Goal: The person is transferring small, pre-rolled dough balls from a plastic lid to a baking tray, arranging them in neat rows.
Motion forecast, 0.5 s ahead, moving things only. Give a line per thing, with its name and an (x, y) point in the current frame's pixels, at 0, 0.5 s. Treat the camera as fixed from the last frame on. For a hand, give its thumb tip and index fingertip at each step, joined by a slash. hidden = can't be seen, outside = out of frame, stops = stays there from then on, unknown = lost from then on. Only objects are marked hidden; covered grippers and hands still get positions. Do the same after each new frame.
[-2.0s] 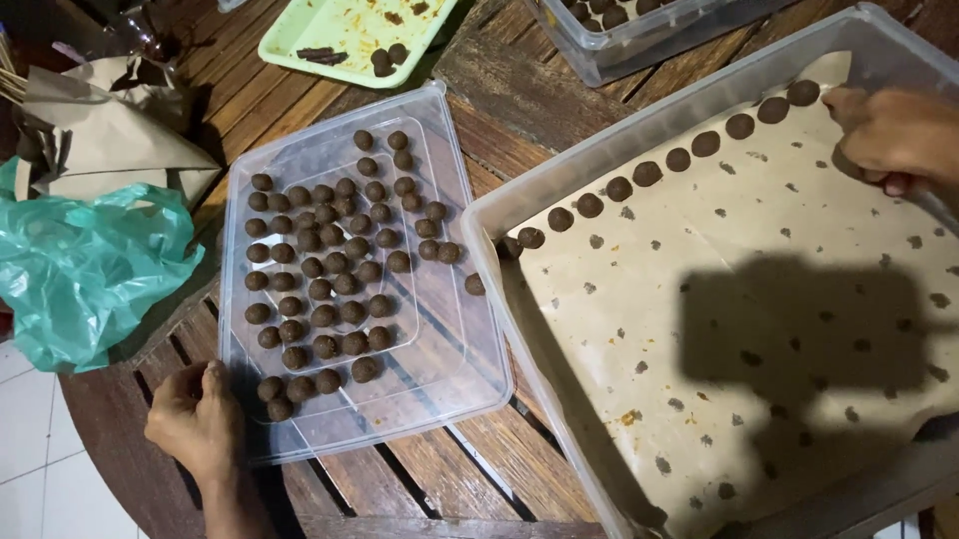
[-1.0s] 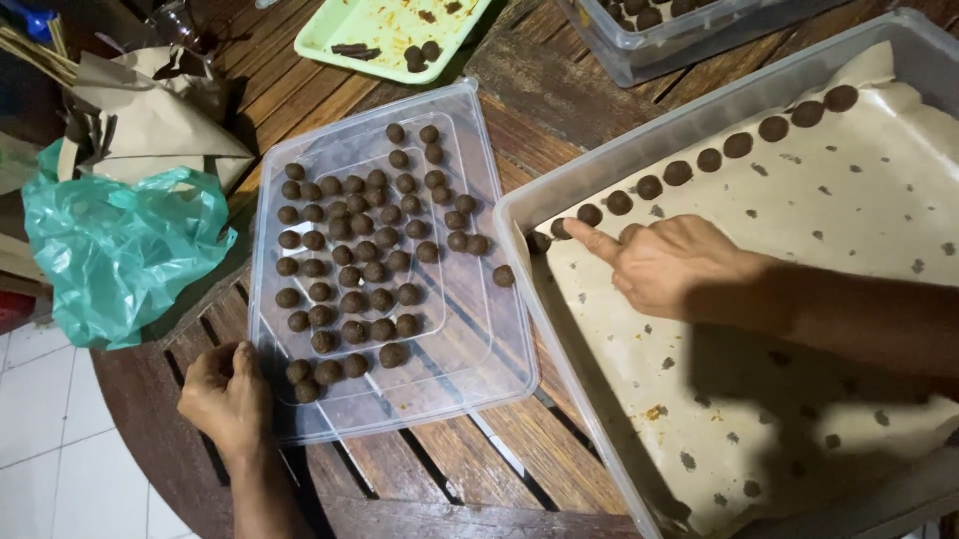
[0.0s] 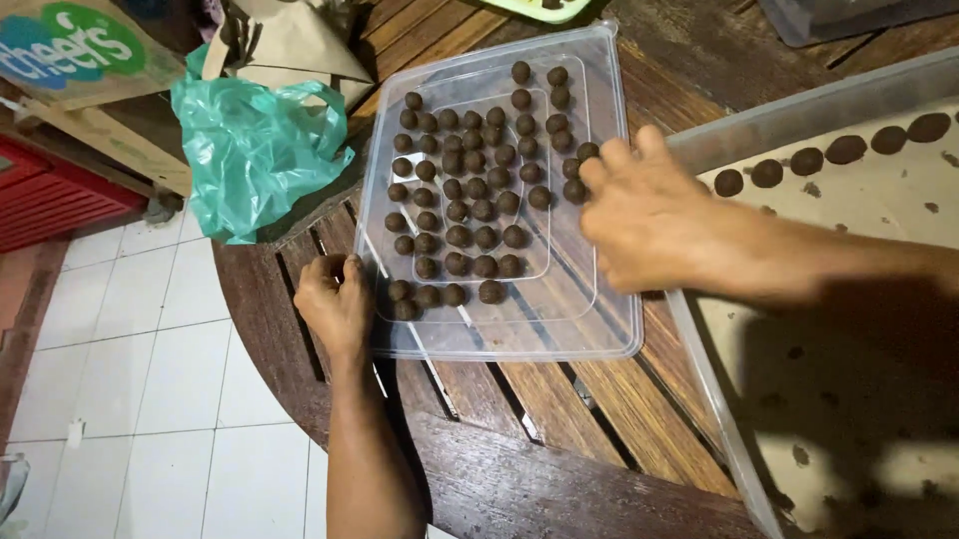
right hand: (628, 258)/(623, 243) (814, 139)/(774, 111)

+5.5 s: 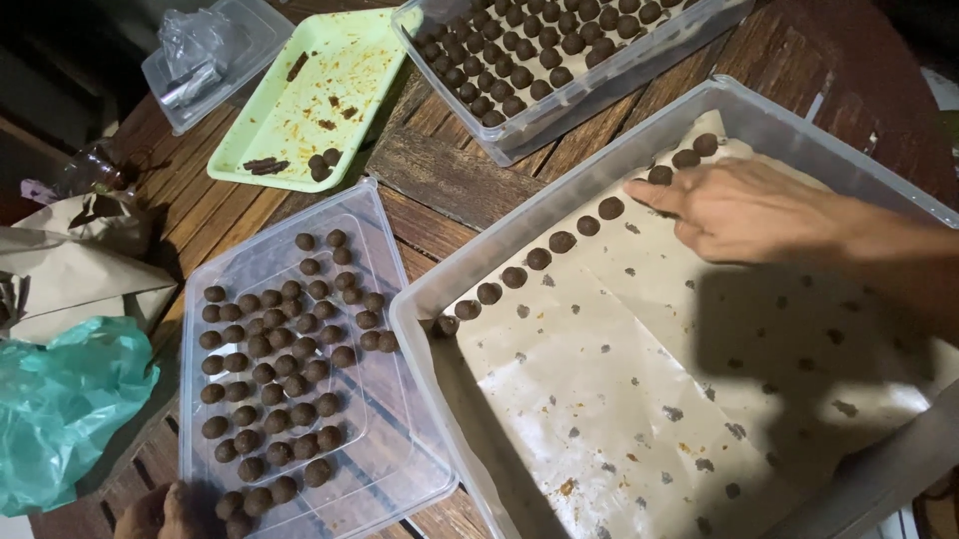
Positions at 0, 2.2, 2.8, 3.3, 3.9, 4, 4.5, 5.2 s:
brown dough ball: (328, 437) (328, 437) (328, 437) (328, 437) (353, 443) (352, 447) (354, 455) (362, 460)
brown dough ball: (328, 404) (328, 404) (328, 404) (328, 404) (341, 405) (339, 404) (347, 417) hidden
right hand: (690, 219)/(636, 187) (717, 192)/(665, 151) (643, 266)/(598, 216) (425, 406)/(367, 392) (375, 455)/(360, 411) (364, 456)/(341, 406) (371, 463)/(362, 437) (375, 485)/(375, 459)

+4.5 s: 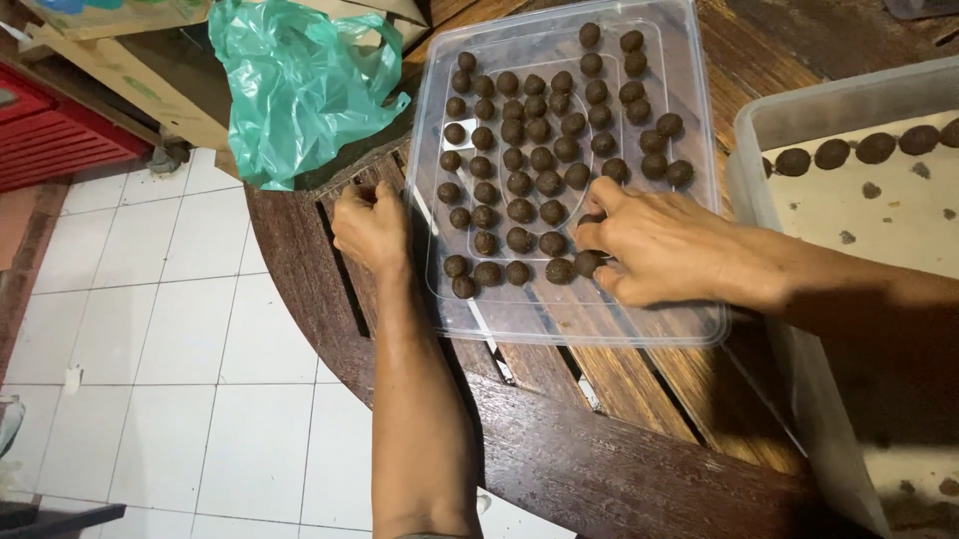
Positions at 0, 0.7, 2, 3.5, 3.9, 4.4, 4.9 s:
brown dough ball: (589, 264) (593, 272) (755, 208) (767, 205) (780, 202) stops
brown dough ball: (589, 226) hidden hidden (813, 190) (815, 191) (812, 227) (784, 242)
right hand: (606, 277)/(591, 253) (602, 299)/(597, 278) (805, 227)/(779, 203) (835, 221)/(792, 214) (836, 225)/(824, 179) (820, 242)/(806, 210) (815, 267)/(782, 226)

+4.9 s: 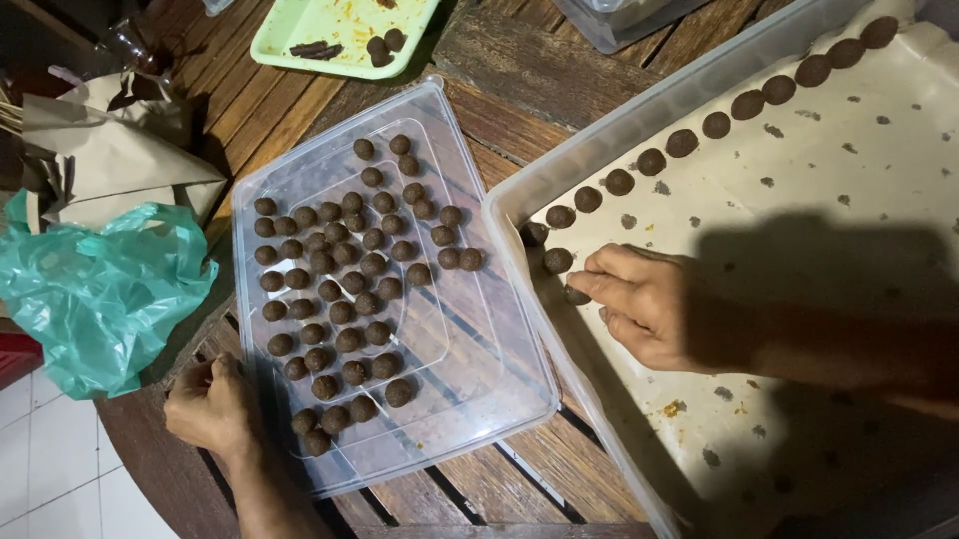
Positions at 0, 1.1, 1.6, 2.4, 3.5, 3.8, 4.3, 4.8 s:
brown dough ball: (450, 258) (426, 269) (423, 270) (617, 238) (590, 240) (581, 241) stops
brown dough ball: (470, 259) hidden hidden hidden (633, 254) (623, 259) (620, 269) (607, 271)
right hand: (609, 309)/(569, 280) (483, 304)/(461, 280) (470, 298)/(454, 290) (629, 257)/(617, 264) (621, 262)/(603, 238) (613, 266)/(587, 230) (637, 289)/(612, 251) (635, 276)/(611, 264)

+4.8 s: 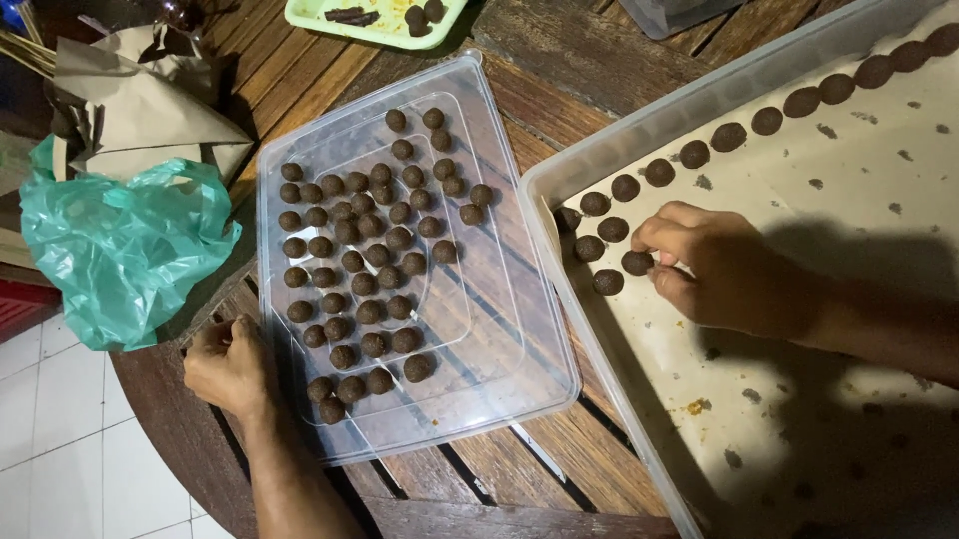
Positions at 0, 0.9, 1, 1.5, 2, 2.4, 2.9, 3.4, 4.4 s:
right hand: (666, 269)/(641, 255) (671, 265)/(619, 217) (675, 267)/(623, 215) (666, 308)/(627, 264) (662, 285)/(709, 306) (676, 263)/(632, 232) (686, 280)/(656, 240) (690, 255)/(640, 230) (675, 247)/(611, 228)

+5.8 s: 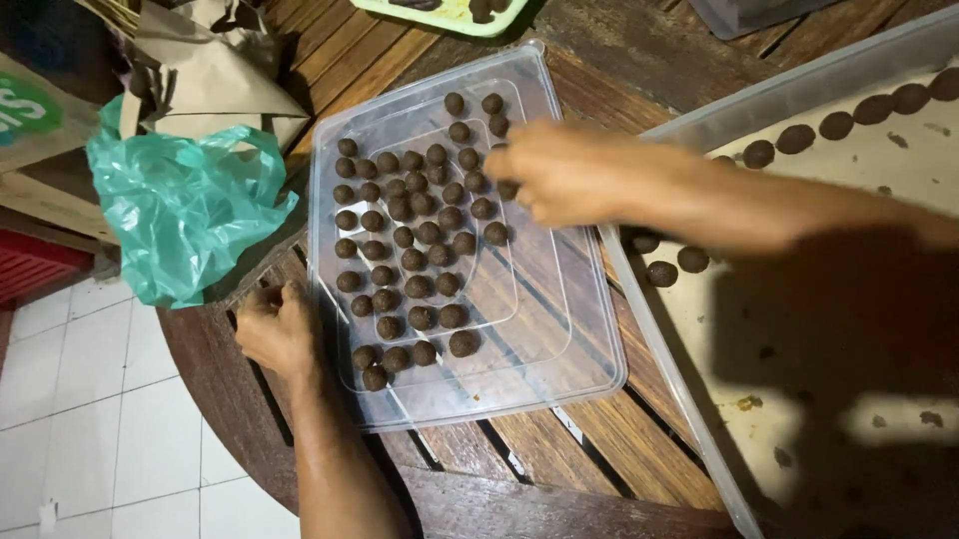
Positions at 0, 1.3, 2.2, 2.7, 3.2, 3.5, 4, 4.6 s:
brown dough ball: (508, 189) (693, 217) (678, 222) stops
brown dough ball: hidden (732, 231) (719, 214) (714, 207) stops
right hand: (538, 206)/(515, 197) (735, 229)/(710, 218) (753, 224)/(724, 194) (755, 218)/(721, 184) (749, 209)/(720, 168) (642, 205)/(599, 178) (485, 251)/(465, 211) (496, 259)/(467, 230)

